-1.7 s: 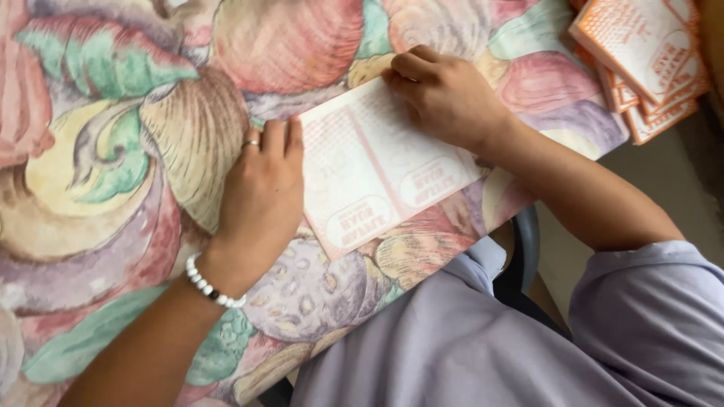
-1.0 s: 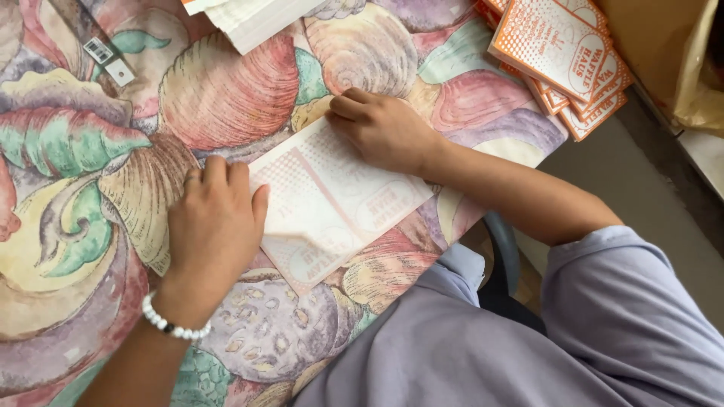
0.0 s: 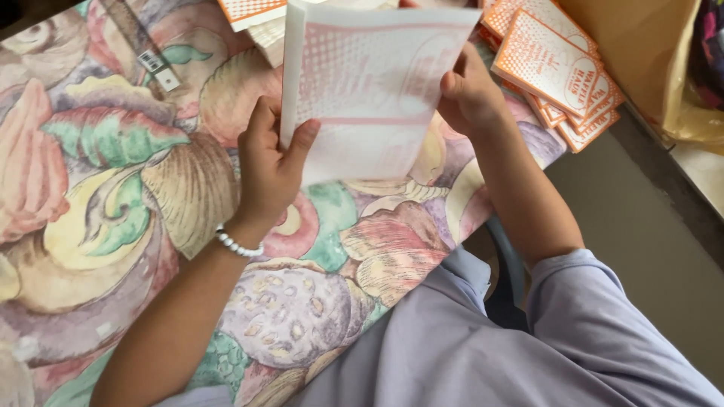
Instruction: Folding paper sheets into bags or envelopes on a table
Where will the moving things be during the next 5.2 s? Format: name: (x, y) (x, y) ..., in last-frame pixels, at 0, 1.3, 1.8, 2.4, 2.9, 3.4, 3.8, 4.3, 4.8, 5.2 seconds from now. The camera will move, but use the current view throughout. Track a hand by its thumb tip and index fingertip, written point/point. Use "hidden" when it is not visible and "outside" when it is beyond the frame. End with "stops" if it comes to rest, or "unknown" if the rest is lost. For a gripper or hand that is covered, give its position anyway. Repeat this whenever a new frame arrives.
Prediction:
orange and white Waffle Haus paper sheet: (368, 107) (359, 100) (381, 167) (360, 197) stops
left hand: (317, 121)/(295, 131) (326, 125)/(333, 129) (338, 192)/(328, 218) (304, 179)/(293, 153) (306, 179)/(290, 144) (307, 177)/(287, 142) (307, 178)/(289, 143) (310, 179)/(287, 134) (305, 180)/(285, 149) (303, 180)/(283, 147)
right hand: (441, 76)/(403, 27) (353, 46)/(397, 29) unknown

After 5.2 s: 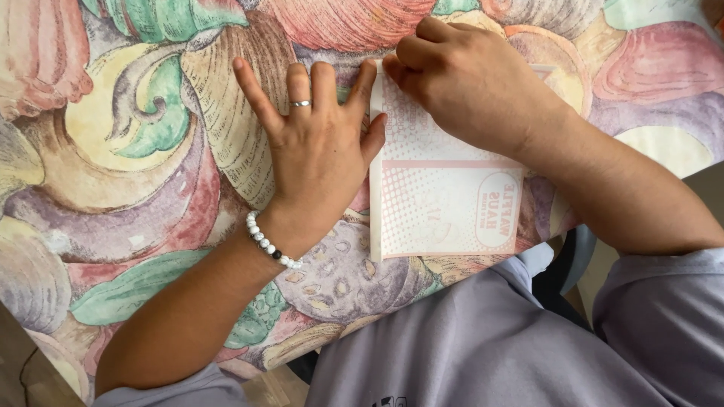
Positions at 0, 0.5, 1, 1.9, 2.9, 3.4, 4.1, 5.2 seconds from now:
left hand: (382, 117)/(368, 64) (378, 111)/(362, 59) (404, 118)/(410, 51) (411, 116)/(410, 55) (408, 120)/(417, 60) (408, 122)/(423, 61) (406, 128)/(420, 63) (407, 129)/(429, 64)
right hand: (391, 71)/(418, 79) (389, 74)/(410, 75) (460, 64)/(457, 67) (525, 66)/(507, 64) (521, 88)/(509, 80) (522, 88)/(485, 66) (520, 95)/(483, 75) (517, 92)/(479, 72)

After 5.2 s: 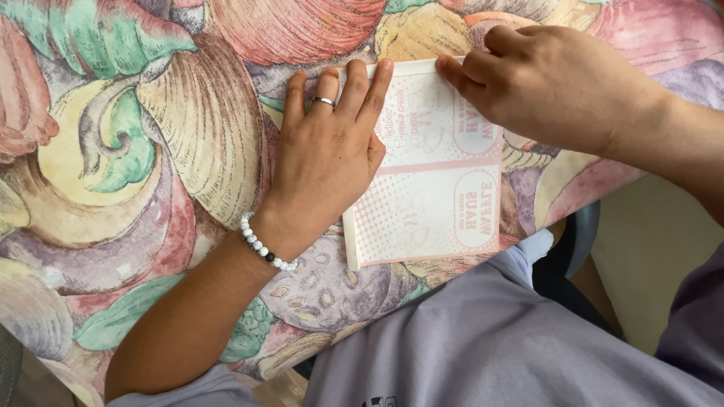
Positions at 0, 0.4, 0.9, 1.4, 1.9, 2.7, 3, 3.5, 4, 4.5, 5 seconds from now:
orange and white Waffle Haus paper sheet: (424, 165) (423, 164) (425, 162) (426, 161) (422, 162) (422, 160) (423, 157) (529, 71) (525, 77) (513, 125) (466, 120)
left hand: (374, 129)/(386, 60) (372, 128)/(382, 60) (378, 130)/(384, 57) (372, 118)/(372, 58) (362, 114)/(360, 61) (382, 105)/(361, 50) (392, 109)/(372, 64) (417, 92)/(418, 49) (407, 66)/(410, 54) (400, 51)/(387, 11) (411, 57)/(398, 38)
right hand: (488, 78)/(444, 60) (493, 76)/(442, 58) (494, 66)/(426, 58) (549, 62)/(544, 70) (443, 89)/(436, 69) (500, 65)/(493, 73) (524, 77)/(531, 32) (581, 62)/(606, 59) (580, 78)/(611, 69) (593, 67)/(592, 85) (597, 177)/(647, 102)

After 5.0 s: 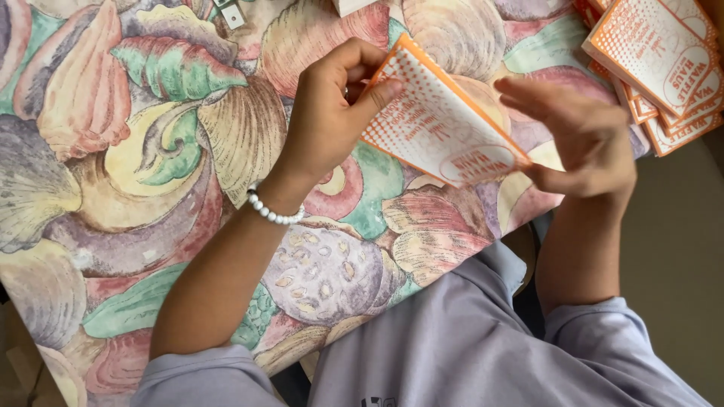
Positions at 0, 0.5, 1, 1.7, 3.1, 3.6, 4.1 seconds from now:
orange and white Waffle Haus paper sheet: (436, 122) (402, 135) (411, 63) (404, 56) (379, 99) (381, 74) (370, 94)
left hand: (402, 83)/(394, 71) (380, 96)/(381, 85) (364, 79)/(319, 20) (351, 47)/(329, 36) (379, 74)/(374, 63) (367, 58)/(354, 40) (369, 59)/(363, 46)
right hand: (524, 166)/(532, 107) (438, 132)/outside (446, 46)/outside (425, 44)/(447, 30) (416, 97)/(435, 77) (415, 80)/(427, 51) (402, 114)/(408, 86)

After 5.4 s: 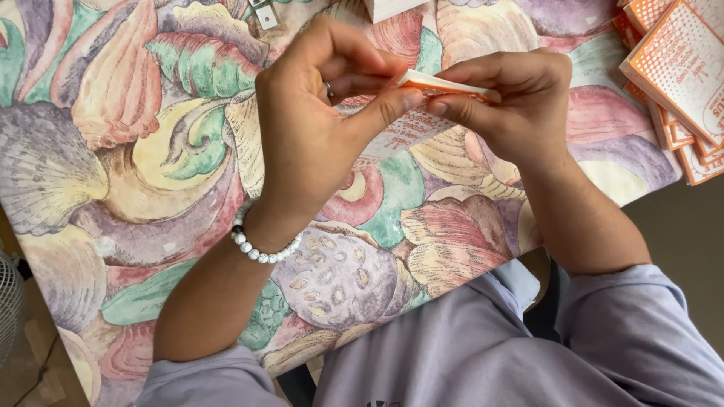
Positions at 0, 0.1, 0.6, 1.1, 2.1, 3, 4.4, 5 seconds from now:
orange and white Waffle Haus paper sheet: (416, 120) (410, 128) (406, 135) (410, 130) (415, 111) (415, 111) (453, 125) (432, 105)
left hand: (423, 92)/(391, 71) (421, 90)/(387, 61) (414, 90)/(407, 71) (408, 79)/(401, 75) (382, 57)/(370, 41) (390, 63)/(381, 60) (406, 86)/(399, 82) (379, 72)/(374, 67)
right hand: (428, 108)/(440, 79) (427, 107)/(438, 81) (424, 108)/(437, 85) (430, 106)/(445, 71) (488, 70)/(492, 50) (497, 64)/(505, 58) (540, 65)/(552, 51) (404, 77)/(452, 54)

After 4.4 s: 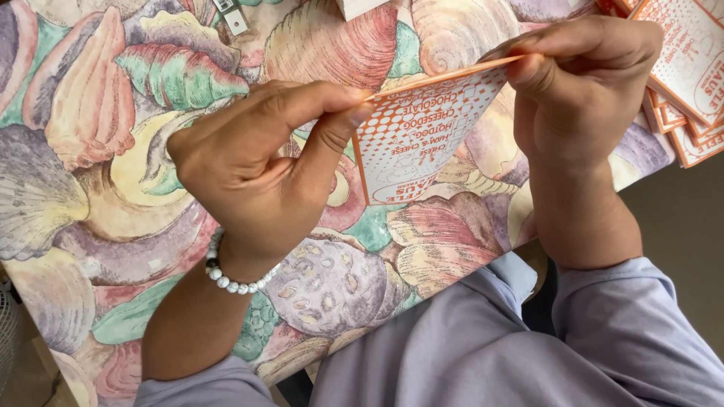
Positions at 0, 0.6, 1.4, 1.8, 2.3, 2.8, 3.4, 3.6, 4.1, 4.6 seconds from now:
orange and white Waffle Haus paper sheet: (421, 130) (405, 105) (419, 133) (422, 131) (421, 129) (422, 132) (426, 132) (428, 132) (424, 133) (416, 130)
left hand: (359, 96)/(351, 94) (349, 75)/(343, 70) (364, 172)/(386, 142) (383, 182)/(387, 144) (384, 180)/(381, 142) (383, 181)/(382, 139) (387, 182)/(383, 143) (386, 183)/(383, 142) (384, 187)/(385, 138) (382, 187)/(381, 143)
right hand: (510, 59)/(523, 43) (373, 79)/(420, 52) (404, 187)/(399, 179) (403, 184)/(395, 177) (452, 165)/(440, 156) (465, 161)/(456, 151) (471, 157)/(461, 152) (471, 156)/(462, 153) (407, 128)/(392, 103) (473, 132)/(460, 122)

